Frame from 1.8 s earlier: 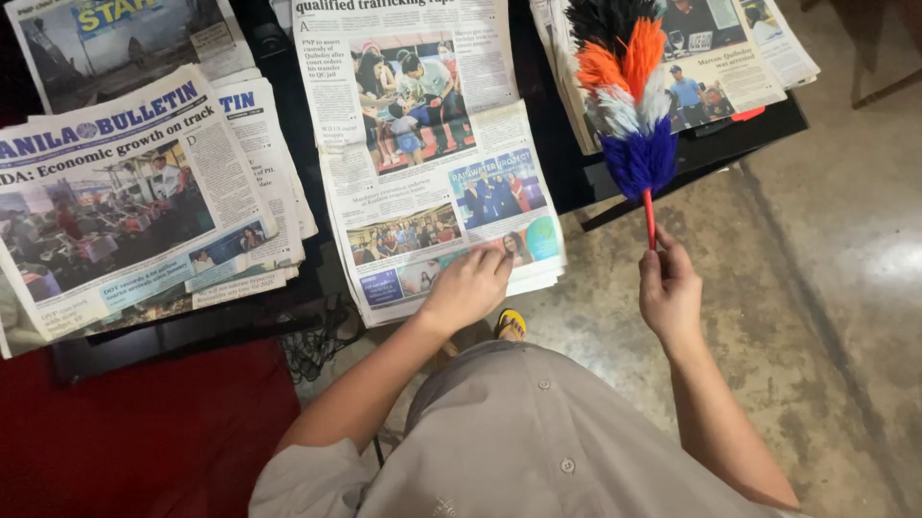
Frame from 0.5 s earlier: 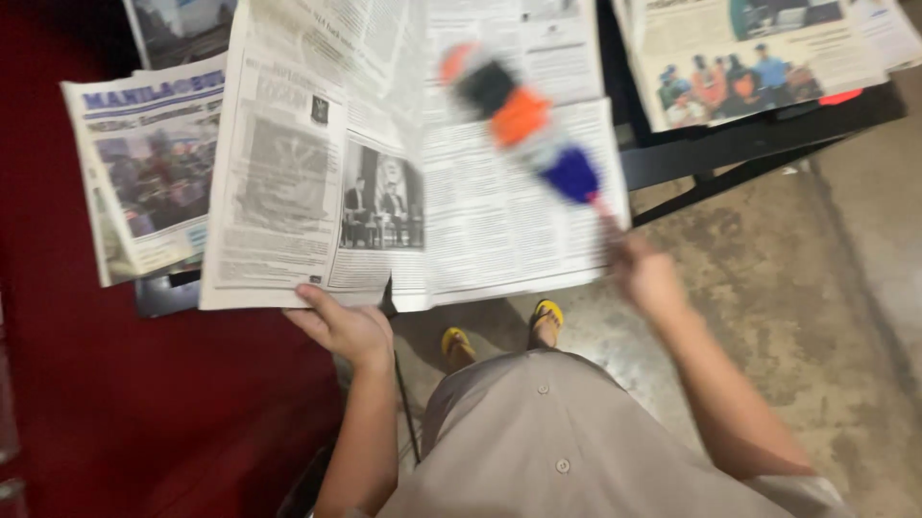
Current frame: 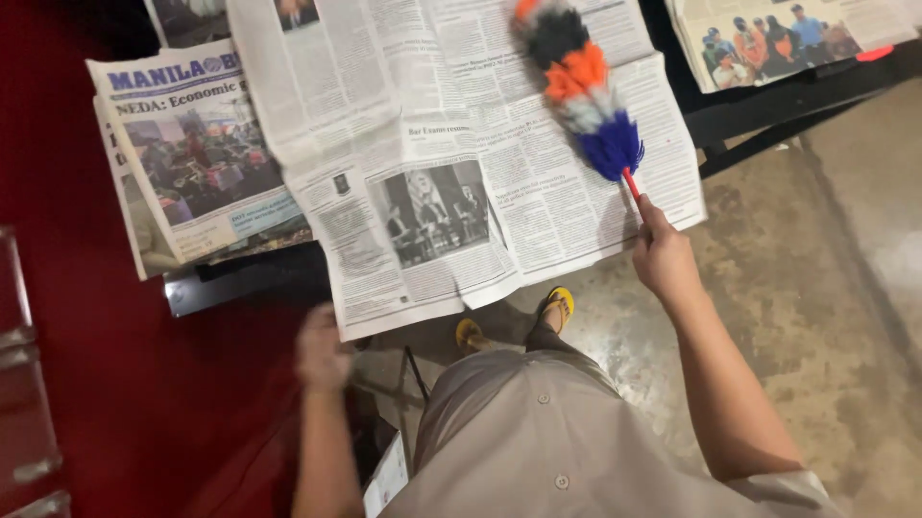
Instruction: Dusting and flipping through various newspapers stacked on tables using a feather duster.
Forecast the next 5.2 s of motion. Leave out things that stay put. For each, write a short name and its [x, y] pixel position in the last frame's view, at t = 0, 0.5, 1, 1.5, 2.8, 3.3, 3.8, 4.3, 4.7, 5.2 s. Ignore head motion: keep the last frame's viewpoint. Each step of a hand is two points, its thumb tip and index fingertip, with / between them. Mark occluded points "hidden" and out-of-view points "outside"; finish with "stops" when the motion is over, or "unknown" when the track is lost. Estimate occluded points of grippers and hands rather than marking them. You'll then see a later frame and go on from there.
multicolored feather duster: [591, 101] [567, 110] [575, 112] [382, 151] [734, 121] [851, 126] [822, 118] [795, 98] [815, 107] [632, 133]
broadsheet newspaper with trafficking headline: [473, 137] [468, 133] [481, 115] [452, 137] [466, 132] [468, 123] [499, 132] [498, 136] [512, 140] [503, 137]
left hand: [348, 331]/[343, 308] [329, 145]/[272, 146] [309, 129]/[311, 139] [269, 161]/[261, 164] [427, 167]/[418, 144] [614, 252]/[614, 247] [599, 212]/[588, 216] [671, 236]/[673, 228] [677, 213]/[644, 219] [411, 254]/[405, 253]
right hand: [641, 233]/[637, 198] [616, 248]/[618, 214] [635, 243]/[633, 213] [508, 247]/[492, 216] [750, 292]/[755, 264] [835, 302]/[849, 273] [797, 290]/[810, 263] [789, 272]/[799, 243] [799, 279]/[809, 251] [691, 272]/[686, 244]

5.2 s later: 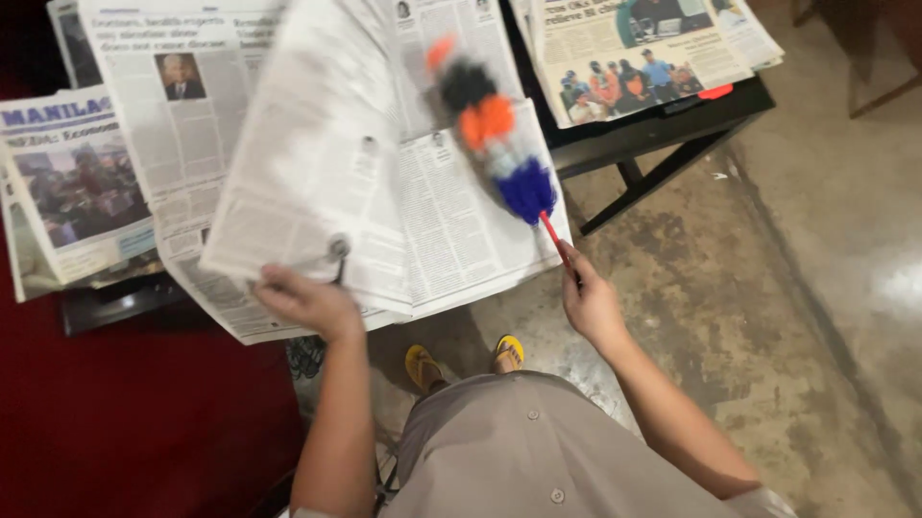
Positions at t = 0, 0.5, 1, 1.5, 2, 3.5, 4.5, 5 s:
multicolored feather duster: [500, 147] [501, 132] [446, 149] [383, 128] [335, 166] [652, 111] [500, 135] [504, 120]
broadsheet newspaper with trafficking headline: [377, 151] [359, 156] [381, 153] [382, 156] [377, 156] [356, 159] [389, 148] [377, 150]
left hand: [274, 260]/[276, 261] [208, 343]/[219, 320] [189, 134]/[196, 144] [190, 194]/[179, 203] [192, 200]/[182, 207] [515, 245]/[513, 243] [302, 275]/[316, 280] [219, 322]/[256, 296]
right hand: [564, 276]/[558, 249] [549, 255]/[546, 224] [524, 270]/[515, 241] [456, 271]/[449, 244] [445, 255]/[451, 236] [675, 259]/[677, 229] [566, 255]/[557, 230] [549, 249]/[547, 221]

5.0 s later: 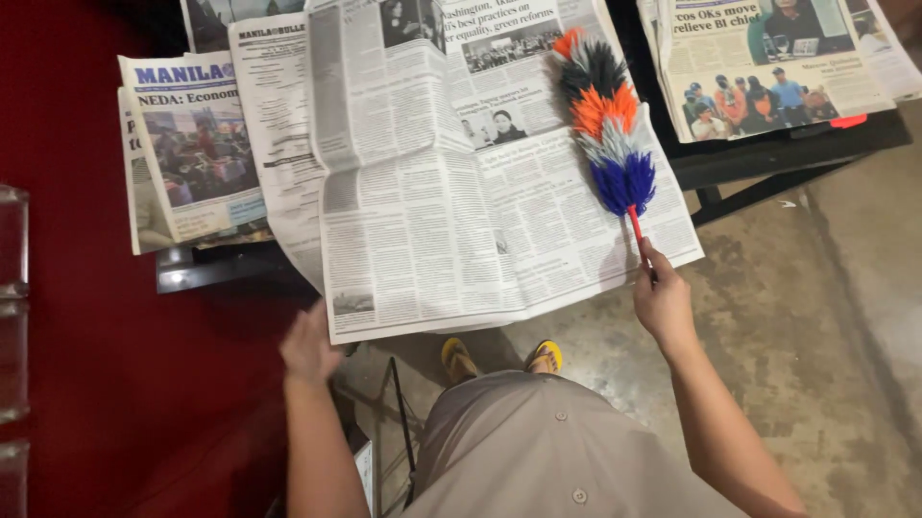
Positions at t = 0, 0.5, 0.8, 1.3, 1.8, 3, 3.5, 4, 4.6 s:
multicolored feather duster: [611, 137] [523, 161] [546, 140] [500, 91] [593, 166] [827, 165] [815, 165] [638, 166] [639, 148]
broadsheet newspaper with trafficking headline: [473, 155] [470, 152] [472, 160] [472, 160] [461, 164] [413, 178] [429, 180] [492, 182] [480, 175]
left hand: [300, 313]/[333, 289] [344, 142]/[339, 150] [304, 209]/[291, 224] [305, 207]/[296, 219] [290, 200]/[284, 209] [614, 315]/[617, 306] [614, 303]/[601, 288] [442, 282]/[450, 282] [320, 381]/[322, 342]
right hand: [643, 273]/[643, 245] [590, 289]/[583, 258] [593, 281]/[593, 244] [548, 233]/[547, 227] [639, 306]/[640, 295] [785, 320]/[805, 292] [784, 324]/[802, 297] [679, 318]/[681, 292] [665, 286]/[663, 257]

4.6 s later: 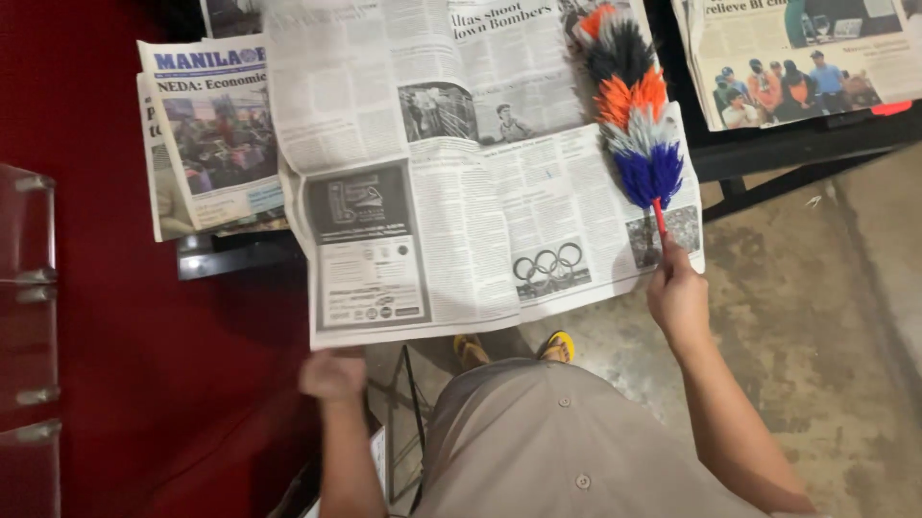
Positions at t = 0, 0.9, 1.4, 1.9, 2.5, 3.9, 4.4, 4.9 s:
multicolored feather duster: [638, 122] [561, 145] [384, 152] [472, 172] [705, 161] [631, 145] [629, 130] [588, 140]
left hand: [319, 353]/[322, 316] [306, 153]/[297, 147] [301, 168]/[289, 167] [291, 166]/[283, 164] [291, 156]/[261, 143] [391, 288]/[374, 286] [296, 342]/[331, 292] [304, 151]/[300, 159]
right hand: [662, 263]/[661, 234] [609, 278]/[608, 248] [486, 266]/[495, 265] [573, 290]/[571, 276] [711, 313]/[716, 284] [673, 288]/[669, 254] [663, 274]/[664, 242] [636, 280]/[632, 251]

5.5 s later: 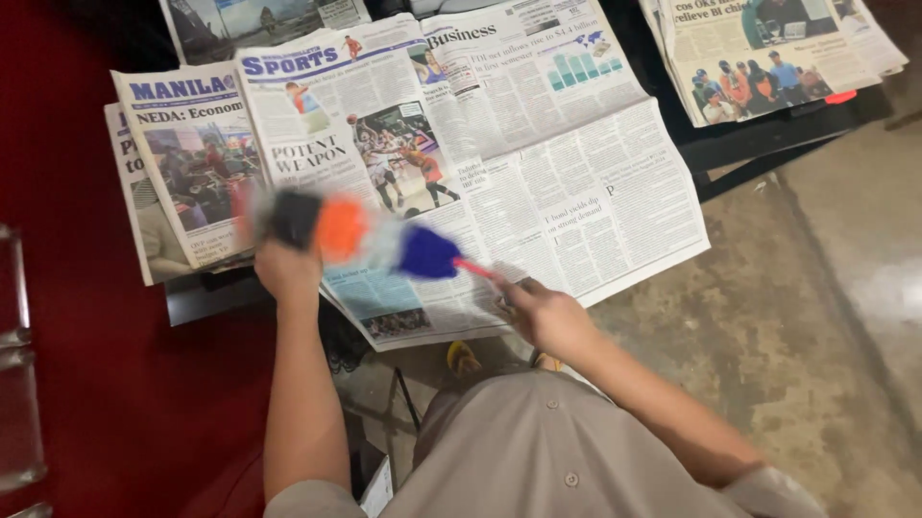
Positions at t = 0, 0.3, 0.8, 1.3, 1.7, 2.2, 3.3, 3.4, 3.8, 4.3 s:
multicolored feather duster: [372, 237] [579, 86] [669, 133] [543, 215] [549, 193] [673, 175] [683, 136] [658, 146] [721, 139] [727, 129]
broadsheet newspaper with trafficking headline: [461, 170] [457, 175] [456, 173] [475, 177] [501, 152] [427, 166] [403, 172] [403, 170] [403, 165] [411, 173]
left hand: [314, 229]/[300, 248] [298, 218]/[292, 235] [304, 216]/[272, 223] [316, 188]/[299, 181] [292, 158]/[276, 142] [259, 183]/[236, 165] [615, 255]/[617, 242] [634, 249]/[636, 234] [630, 243]/[628, 250] [612, 242]/[607, 229]
right hand: [520, 319]/[499, 280] [607, 219]/[608, 187] [685, 278]/[686, 247] [642, 323]/[630, 302] [649, 311]/[638, 276] [714, 313]/[710, 290] [739, 286]/[734, 268] [724, 292]/[719, 282] [760, 297]/[764, 271] [756, 286]/[760, 257]

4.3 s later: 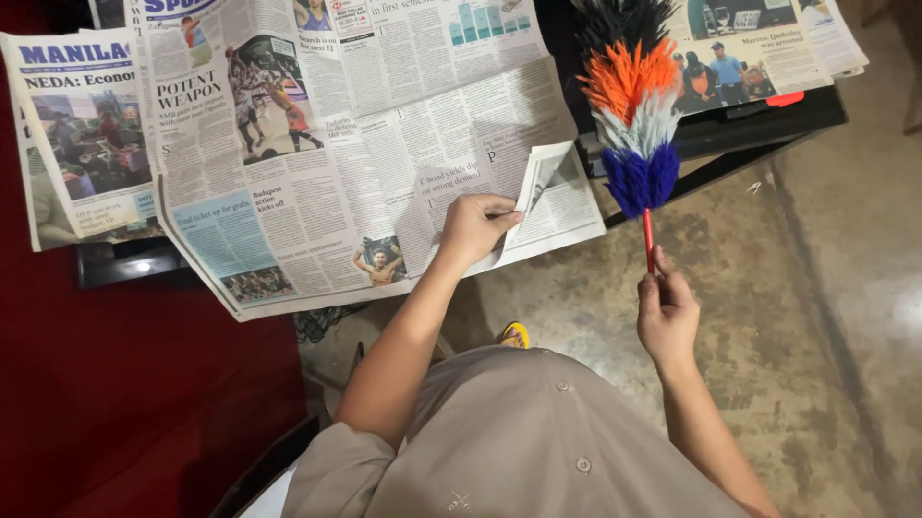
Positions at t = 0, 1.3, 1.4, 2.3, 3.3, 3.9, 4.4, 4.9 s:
multicolored feather duster: [635, 112] [533, 109] [523, 107] [279, 133] [565, 160] [639, 124] [635, 121] [551, 146]
broadsheet newspaper with trafficking headline: [329, 132] [390, 122] [390, 122] [365, 122] [361, 118] [360, 125] [358, 121] [373, 121]
left hand: [519, 220]/[517, 207] [239, 330]/[268, 284] [191, 286]/[229, 249] [201, 167]/[189, 175] [215, 117]/[232, 107] [509, 242]/[507, 245] [467, 197]/[459, 216] [288, 269]/[325, 297]
right hand: [652, 276]/[657, 248] [571, 251]/[572, 221] [564, 250]/[563, 224] [398, 241]/[401, 229] [592, 306]/[589, 279] [653, 294]/[658, 269] [644, 291]/[646, 266] [601, 280]/[599, 258]

